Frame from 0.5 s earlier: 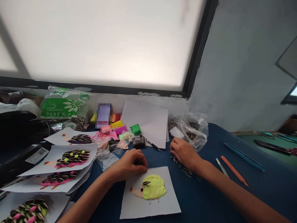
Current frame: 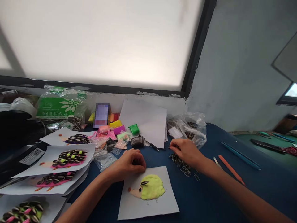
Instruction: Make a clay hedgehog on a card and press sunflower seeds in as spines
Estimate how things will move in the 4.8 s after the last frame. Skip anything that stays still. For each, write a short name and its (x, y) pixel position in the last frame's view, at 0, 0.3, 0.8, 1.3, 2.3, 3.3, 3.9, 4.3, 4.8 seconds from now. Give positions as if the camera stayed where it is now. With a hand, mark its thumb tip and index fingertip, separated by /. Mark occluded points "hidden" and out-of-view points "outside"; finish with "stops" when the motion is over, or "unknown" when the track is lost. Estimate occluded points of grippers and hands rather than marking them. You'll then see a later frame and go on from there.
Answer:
striped sunflower seed: hidden hidden hidden (151, 161) (150, 159) (145, 176) (144, 179) stops
right hand: (170, 146)/(170, 150) (172, 148)/(169, 149) (169, 147)/(164, 147) (153, 159)/(148, 161) (153, 161)/(149, 162) (148, 174)/(143, 178) (147, 179)/(142, 183) (147, 179)/(144, 183) (148, 180)/(145, 185)

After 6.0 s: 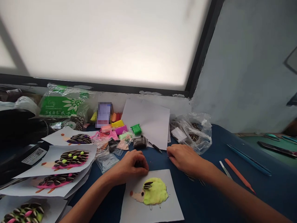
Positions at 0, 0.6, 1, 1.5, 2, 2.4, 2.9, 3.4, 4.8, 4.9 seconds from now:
striped sunflower seed: hidden hidden hidden hidden (149, 174) (150, 178) (152, 163) (152, 163) (150, 176) (150, 177)
left hand: (148, 171)/(147, 173) (148, 171)/(147, 173) (148, 170)/(147, 172) (148, 170)/(147, 172) (146, 170)/(147, 171) (146, 169)/(146, 172) (151, 164)/(151, 159) (152, 161)/(152, 164) (144, 170)/(149, 171) (144, 170)/(148, 171)
right hand: (172, 155)/(171, 159) (160, 164)/(155, 167) (154, 167)/(147, 171) (153, 172)/(147, 176) (155, 172)/(149, 176) (155, 174)/(149, 180) (157, 161)/(152, 164) (157, 165)/(152, 163) (155, 174)/(151, 179) (156, 175)/(151, 179)

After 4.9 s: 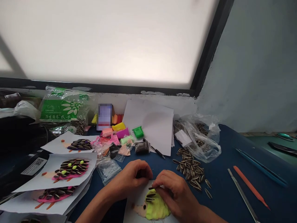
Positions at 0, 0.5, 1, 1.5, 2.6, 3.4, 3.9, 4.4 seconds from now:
striped sunflower seed: (152, 188) (152, 190) (152, 190) (151, 192) stops
left hand: (146, 181)/(150, 181) (147, 180)/(150, 185) (151, 186)/(149, 188) (151, 187)/(149, 189) (151, 189)/(149, 193) (147, 184)/(152, 181) (147, 184)/(151, 182) (147, 183)/(152, 185)
right hand: (158, 187)/(153, 192) (159, 188)/(153, 193) (158, 187)/(154, 194) (157, 187)/(154, 195) (157, 188)/(154, 197) (177, 160)/(174, 161) (192, 165)/(183, 164) (178, 160)/(173, 160)

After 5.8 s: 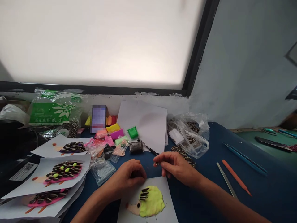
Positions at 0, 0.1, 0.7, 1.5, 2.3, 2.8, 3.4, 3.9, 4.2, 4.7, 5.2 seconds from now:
striped sunflower seed: (156, 164) (156, 163) (149, 173) hidden hidden hidden hidden hidden hidden hidden hidden
striped sunflower seed: hidden hidden hidden hidden hidden (164, 156) (148, 185) (147, 186) stops
left hand: (142, 179)/(145, 182) (142, 179)/(145, 182) (142, 179)/(145, 182) (142, 179)/(145, 182) (142, 179)/(145, 183) (142, 180)/(145, 183) (142, 179)/(144, 184) (147, 181)/(144, 185) (146, 182)/(144, 188) (148, 182)/(144, 188) (149, 182)/(145, 188)
right hand: (158, 164)/(154, 162) (157, 165)/(153, 161) (153, 175)/(146, 179) (168, 154)/(161, 156) (167, 158)/(167, 161) (168, 157)/(165, 159) (152, 183)/(147, 186) (151, 184)/(145, 189) stops

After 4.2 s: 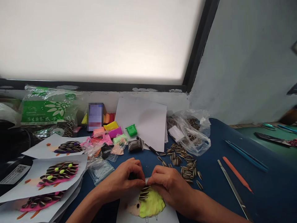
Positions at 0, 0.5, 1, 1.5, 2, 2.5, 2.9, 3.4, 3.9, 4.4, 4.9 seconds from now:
striped sunflower seed: (147, 186) (147, 187) (147, 187) (147, 187) (147, 187) (147, 185) (147, 185) (150, 177) (148, 183) (147, 186) (146, 186)
left hand: (146, 182)/(143, 188) (148, 181)/(144, 188) (149, 182)/(144, 187) (148, 181)/(144, 187) (147, 181)/(144, 187) (146, 180)/(144, 186) (145, 182)/(145, 187) (143, 181)/(144, 185) (141, 181)/(144, 184) stops
right hand: (151, 183)/(145, 188) (151, 184)/(147, 190) (150, 183)/(146, 190) (153, 182)/(148, 189) (152, 183)/(149, 190) (155, 181)/(148, 187) (152, 183)/(146, 187) (155, 176)/(148, 180) (152, 181)/(144, 184) (151, 183)/(144, 189) (150, 184)/(143, 190)

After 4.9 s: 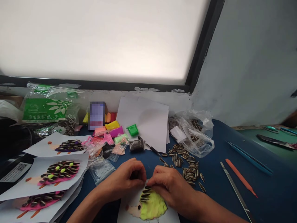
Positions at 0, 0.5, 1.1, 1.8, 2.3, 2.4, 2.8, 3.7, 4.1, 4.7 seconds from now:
left hand: (142, 182)/(144, 183) (140, 182)/(143, 183) (141, 183)/(143, 183) (142, 183)/(144, 181) (141, 184)/(144, 179) (142, 183)/(144, 179) (139, 182)/(144, 177) (139, 178)/(144, 176) (120, 151)/(124, 141) (121, 142)/(119, 143)
right hand: (151, 185)/(145, 191) (152, 186)/(145, 192) (157, 185)/(149, 190) (150, 180)/(146, 183) (147, 184)/(143, 185) (147, 185)/(142, 186) (149, 183)/(143, 191) (171, 168)/(166, 171) (159, 166)/(159, 170) (138, 156)/(135, 158)

